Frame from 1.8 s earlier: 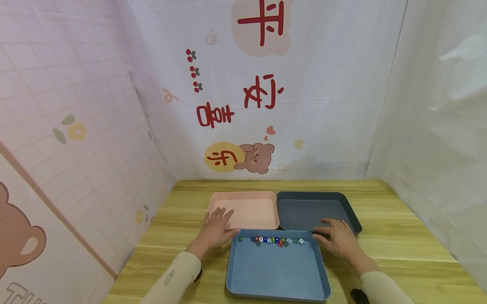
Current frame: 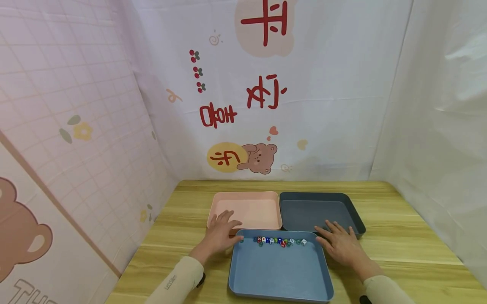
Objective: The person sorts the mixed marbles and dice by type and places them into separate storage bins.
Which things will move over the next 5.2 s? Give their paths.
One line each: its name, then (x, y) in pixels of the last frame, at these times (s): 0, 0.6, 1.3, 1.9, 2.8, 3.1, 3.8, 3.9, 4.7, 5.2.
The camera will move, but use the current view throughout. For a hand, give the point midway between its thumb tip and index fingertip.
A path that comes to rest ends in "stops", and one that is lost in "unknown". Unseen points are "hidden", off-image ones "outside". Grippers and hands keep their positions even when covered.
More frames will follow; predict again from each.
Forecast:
green glass marble: (241, 241) (241, 241) (241, 240) (246, 228) (258, 204) (260, 204) (270, 206) stops
left hand: (243, 232) (244, 242) (241, 247) (246, 230) (255, 204) (257, 201) (254, 199) (254, 199) (249, 204) (247, 210)

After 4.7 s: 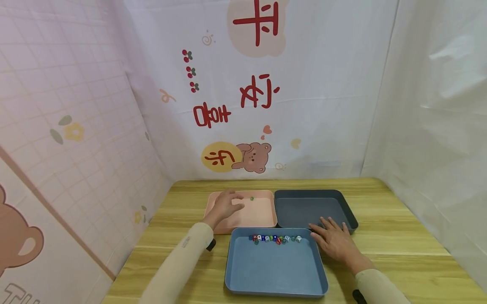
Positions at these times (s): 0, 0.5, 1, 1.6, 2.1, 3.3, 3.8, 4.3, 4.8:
blue glass marble: (250, 237) (250, 237) (250, 237) (250, 237) (250, 237) (251, 237) (248, 221) (244, 202) (240, 197)
left hand: (244, 203) (242, 209) (244, 217) (248, 230) (250, 238) (251, 239) (248, 224) (245, 203) (241, 198)

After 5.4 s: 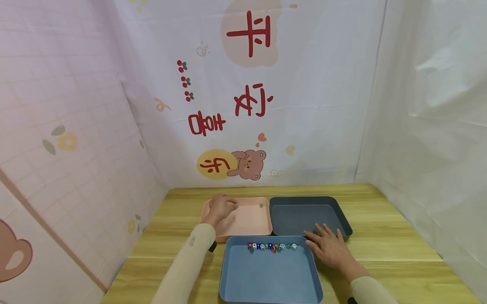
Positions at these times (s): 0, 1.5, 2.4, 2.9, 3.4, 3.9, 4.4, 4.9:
blue glass marble: (237, 204) (258, 206) stops
green glass marble: (251, 251) (251, 251) (251, 251) (251, 251) (251, 251) (250, 251) (249, 237) (240, 220)
left hand: (238, 206) (242, 215) (248, 237) (252, 249) (251, 253) (252, 254) (251, 240) (242, 222)

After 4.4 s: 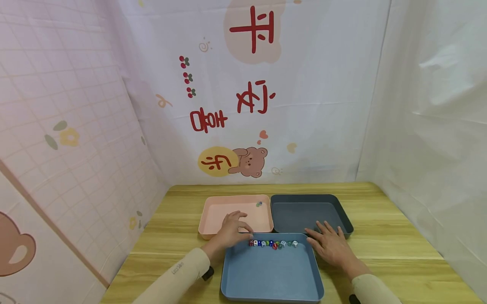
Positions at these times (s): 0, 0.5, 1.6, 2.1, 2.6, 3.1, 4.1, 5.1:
green glass marble: (252, 234) (243, 217) (241, 201) (262, 204) stops
left hand: (253, 237) (244, 220) (241, 201) (244, 199) (245, 201) (246, 211) (248, 239) (251, 247)

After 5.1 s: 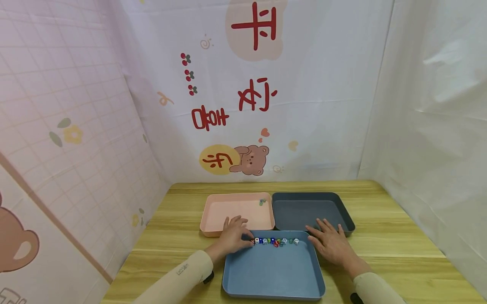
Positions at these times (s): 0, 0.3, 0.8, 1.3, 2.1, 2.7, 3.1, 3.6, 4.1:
red die: (253, 241) (253, 242) (252, 240) (252, 229) (266, 205) (283, 199) (289, 207) (295, 218) (295, 218)
left hand: (253, 245) (253, 245) (252, 243) (253, 232) (267, 209) (285, 201) (292, 199) (282, 196) (277, 197)

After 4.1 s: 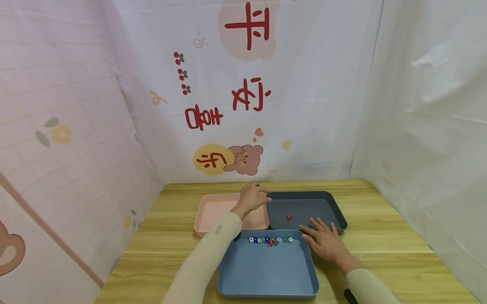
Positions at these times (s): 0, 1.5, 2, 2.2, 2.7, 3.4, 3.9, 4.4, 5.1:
white die: (251, 240) (251, 240) (251, 240) (251, 240) (251, 240) (251, 241) (251, 239) (252, 229) (261, 212)
left hand: (271, 196) (245, 220) (249, 234) (250, 237) (252, 243) (252, 245) (251, 243) (252, 233) (263, 215)

